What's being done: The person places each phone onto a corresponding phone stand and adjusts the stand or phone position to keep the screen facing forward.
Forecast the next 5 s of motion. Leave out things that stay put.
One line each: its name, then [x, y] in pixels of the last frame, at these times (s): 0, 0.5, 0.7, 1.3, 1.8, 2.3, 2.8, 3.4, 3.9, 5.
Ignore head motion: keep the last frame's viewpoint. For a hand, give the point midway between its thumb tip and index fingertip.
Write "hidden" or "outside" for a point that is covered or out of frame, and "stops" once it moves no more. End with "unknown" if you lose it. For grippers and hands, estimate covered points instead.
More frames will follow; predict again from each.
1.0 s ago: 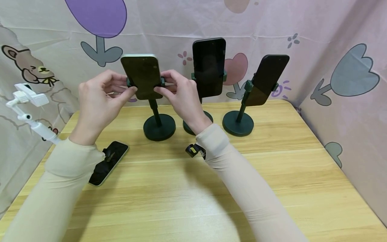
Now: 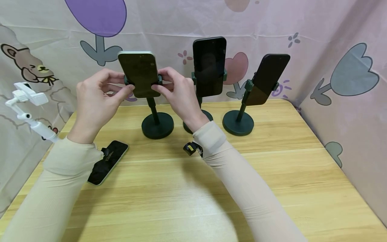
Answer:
left hand: [123, 82] [124, 82] [122, 82] [112, 95] [89, 113] [75, 135] [87, 153] [63, 159] [40, 138] [48, 134]
right hand: [148, 80] [148, 80] [149, 79] [148, 84] [140, 102] [134, 117] [131, 133] [127, 142] [111, 143] [80, 144]

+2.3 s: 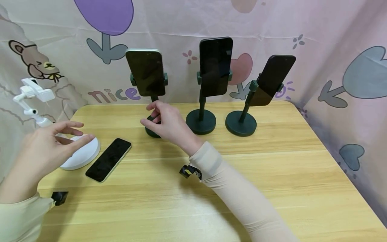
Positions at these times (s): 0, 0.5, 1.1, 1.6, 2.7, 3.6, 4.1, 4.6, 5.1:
white phone stand: [47, 123] [47, 123] [47, 123] [45, 127] [49, 124] [66, 126] [79, 129] [87, 131] [94, 133]
smartphone with pale green edge: [109, 160] [109, 160] [109, 160] [109, 160] [109, 160] [114, 173] [119, 180] [118, 186] [118, 192]
left hand: [80, 132] [92, 150] [68, 155] [46, 134] [53, 131] [73, 133] [88, 134] [95, 134] [95, 129]
right hand: [139, 115] [136, 131] [131, 139] [115, 140] [85, 141] [89, 141] [92, 143] [99, 146] [108, 149]

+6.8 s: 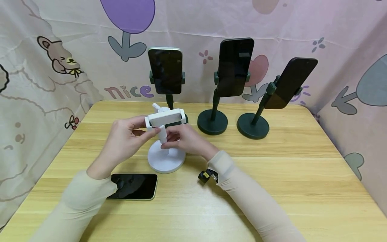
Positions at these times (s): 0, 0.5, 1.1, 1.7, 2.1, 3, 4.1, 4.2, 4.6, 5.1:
white phone stand: [163, 134] [167, 133] [169, 134] [169, 134] [169, 134] [170, 131] stops
left hand: [153, 127] [158, 125] [160, 126] [159, 127] [156, 131] [134, 159] [113, 189] [112, 190] [112, 192] [117, 192]
right hand: [158, 145] [161, 143] [163, 144] [163, 145] [167, 152] [155, 183] [142, 198] [142, 197] [142, 195] [143, 192]

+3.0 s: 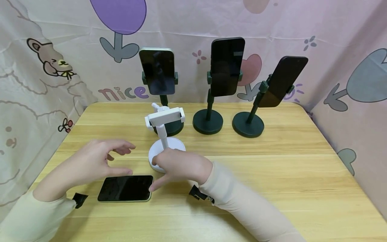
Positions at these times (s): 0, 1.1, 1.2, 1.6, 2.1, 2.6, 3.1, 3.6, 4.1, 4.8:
smartphone with pale green edge: [126, 188] [125, 188] [125, 188] [125, 189] [127, 189] [130, 186] [135, 181] [141, 181] [143, 176] [147, 165]
left hand: [128, 160] [108, 192] [107, 192] [107, 194] [112, 195] [116, 195] [122, 191] [127, 191] [129, 187] [133, 177]
right hand: [150, 184] [138, 199] [138, 198] [138, 196] [138, 194] [141, 190] [143, 181] [147, 180] [144, 173] [144, 155]

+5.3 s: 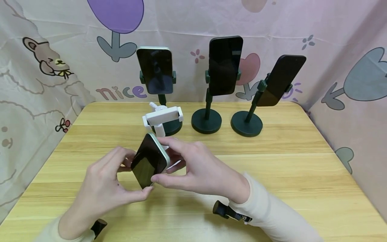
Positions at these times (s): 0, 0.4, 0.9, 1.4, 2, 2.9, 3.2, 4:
smartphone with pale green edge: [150, 160] [158, 158] [163, 151] [168, 145] [171, 142] [178, 137] [179, 136] [181, 123]
left hand: [137, 175] [147, 173] [154, 168] [159, 164] [161, 163] [160, 157] [155, 153] [138, 130]
right hand: [146, 163] [153, 166] [158, 161] [163, 150] [168, 146] [177, 138] [178, 139] [182, 124]

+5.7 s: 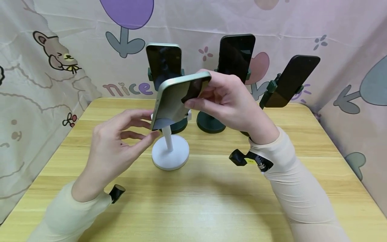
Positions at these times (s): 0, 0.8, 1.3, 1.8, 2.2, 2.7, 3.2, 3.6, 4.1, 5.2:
smartphone with pale green edge: [177, 101] [175, 103] [173, 105] [172, 104] [170, 103] [166, 104] [165, 105] [165, 108] [167, 111] [166, 111]
left hand: [150, 126] [152, 122] [154, 122] [143, 119] [141, 119] [139, 120] [139, 120] [141, 123] [141, 123] [145, 119]

